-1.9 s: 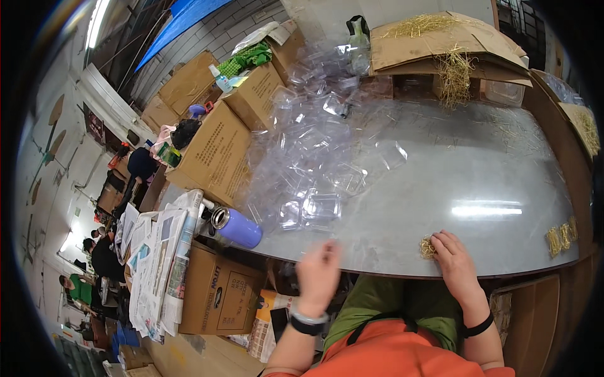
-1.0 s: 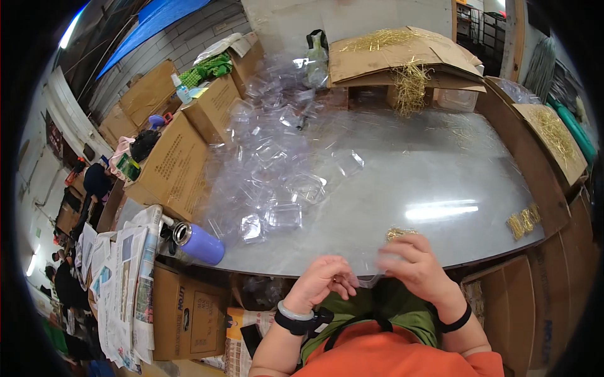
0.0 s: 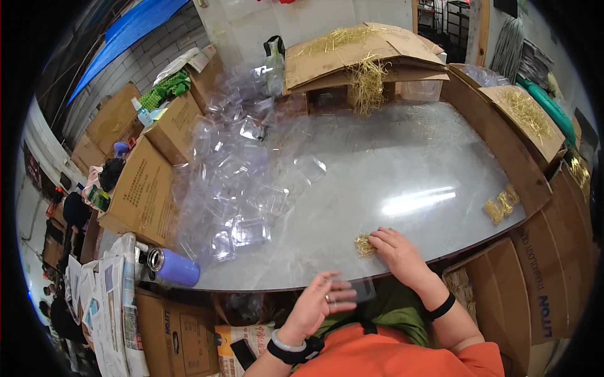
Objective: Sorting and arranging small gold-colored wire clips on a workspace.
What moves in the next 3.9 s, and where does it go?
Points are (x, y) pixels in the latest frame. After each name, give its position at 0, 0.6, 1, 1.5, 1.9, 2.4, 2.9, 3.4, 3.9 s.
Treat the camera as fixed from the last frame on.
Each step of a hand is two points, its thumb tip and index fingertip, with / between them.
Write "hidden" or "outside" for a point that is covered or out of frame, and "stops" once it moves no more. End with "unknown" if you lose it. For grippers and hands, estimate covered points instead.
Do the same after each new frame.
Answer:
bundle of gold wire clips: (365, 246) (348, 305) (346, 263) (351, 254) (356, 255) (358, 254) (357, 255) (358, 253) (353, 250)
small clear plastic tray: (357, 290) (352, 305) (347, 264) (352, 255) (357, 257) (355, 257) (358, 258) (359, 256) (354, 253)
left hand: (329, 281)/(338, 275) (339, 297)/(350, 291) (336, 258)/(344, 253) (354, 270)/(334, 237) (357, 267)/(345, 238) (355, 268)/(346, 242) (362, 269)/(348, 243) (362, 269)/(348, 243) (366, 272)/(346, 243)
right hand: (380, 253)/(372, 237) (367, 310)/(356, 297) (362, 270)/(354, 257) (368, 260)/(359, 248) (367, 262)/(366, 237) (363, 261)/(366, 238) (352, 269)/(360, 237) (355, 262)/(360, 241) (351, 253)/(355, 226)

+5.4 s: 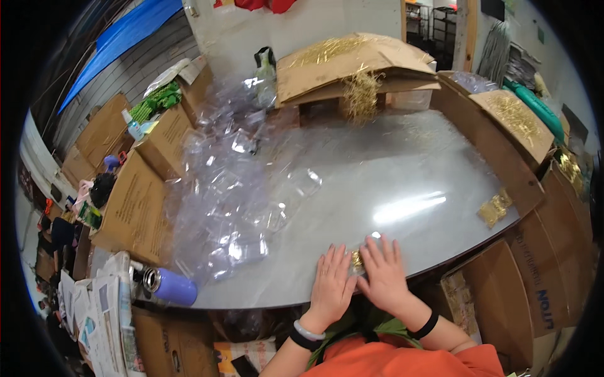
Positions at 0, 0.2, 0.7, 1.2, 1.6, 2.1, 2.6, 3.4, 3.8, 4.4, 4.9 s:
bundle of gold wire clips: (357, 261) (364, 263) (364, 259) (364, 259) (363, 255) (309, 252) stops
small clear plastic tray: (358, 261) (364, 264) (363, 260) (363, 260) (362, 255) (309, 252) stops
bunch of loose gold wire clips: (421, 138) (421, 138) (431, 137) (419, 158) (396, 211) (386, 226) (382, 224) (382, 238) (378, 240) (368, 250) (379, 257)
left hand: (354, 276)/(347, 251) (367, 281)/(356, 251) (360, 288)/(353, 260) (364, 287)/(354, 261) (353, 278)/(352, 256) (336, 278)/(328, 253) (394, 270)/(361, 242) (367, 270)/(352, 250) (365, 269)/(363, 262) (373, 275)/(353, 243) (373, 276)/(367, 245)
right hand: (358, 277)/(364, 247) (366, 278)/(365, 245) (412, 141)/(425, 129) (406, 161)/(407, 149) (386, 214)/(383, 194) (406, 252)/(402, 234) (397, 197)/(406, 191) (403, 256)/(407, 226) (395, 256)/(391, 246) (383, 266)/(373, 249) (397, 263)/(392, 237)

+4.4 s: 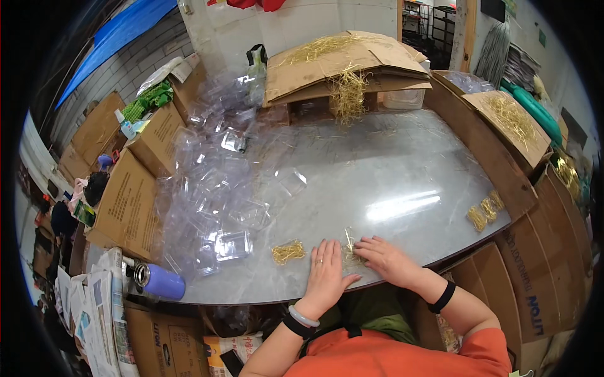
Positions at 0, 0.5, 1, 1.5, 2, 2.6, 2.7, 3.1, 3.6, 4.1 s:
bunch of loose gold wire clips: (352, 251) (362, 258) (351, 267) (346, 261) (350, 260) (352, 264) (353, 264) (358, 261) (361, 258) hidden
left hand: (356, 276)/(337, 242) (357, 277)/(351, 245) (355, 276)/(343, 237) (339, 278)/(331, 253) (346, 270)/(333, 254) (345, 273)/(343, 254) (343, 271)/(341, 253) (348, 271)/(344, 246) (357, 267)/(356, 250) (356, 277)/(356, 247)
right hand: (367, 266)/(356, 249) (380, 265)/(376, 239) (359, 280)/(348, 248) (358, 275)/(352, 255) (360, 268)/(354, 248) (357, 278)/(355, 251) (358, 278)/(357, 251) (359, 275)/(359, 247) (366, 273)/(364, 251) (364, 267)/(361, 247)

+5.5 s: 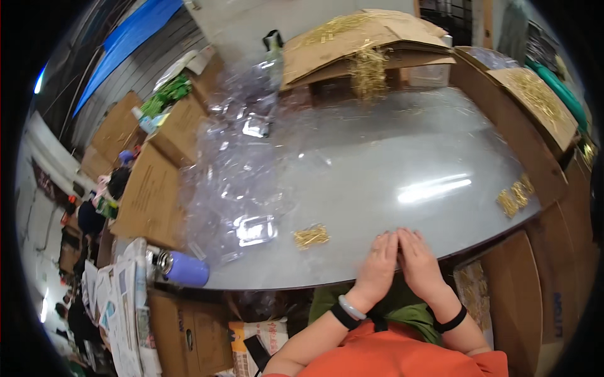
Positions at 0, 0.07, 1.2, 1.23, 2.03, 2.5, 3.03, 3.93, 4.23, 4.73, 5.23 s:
bundle of gold wire clips: (311, 237) (311, 237) (354, 303) (355, 302) (353, 269) (365, 249) (365, 251) (359, 260) (357, 250) (368, 246) (377, 246)
small clear plastic tray: (311, 237) (311, 237) (354, 302) (356, 302) (353, 271) (365, 251) (365, 251) (359, 261) (357, 253) (369, 246) (377, 248)
left hand: (390, 256)/(394, 233) (392, 257)/(394, 233) (338, 306)/(339, 310) (341, 303)/(341, 308) (342, 268)/(346, 270) (363, 261)/(355, 236) (356, 260)/(354, 241) (353, 257)/(354, 242) (351, 259)/(348, 236) (320, 261)/(334, 230) (372, 256)/(370, 235)
right hand: (397, 254)/(395, 234) (401, 253)/(399, 235) (386, 259)/(380, 244) (383, 262)/(377, 246) (369, 272)/(361, 257) (372, 254)/(371, 230) (382, 252)/(381, 234) (357, 274)/(363, 239) (351, 278)/(355, 241) (365, 263)/(367, 235) (374, 262)/(382, 229)

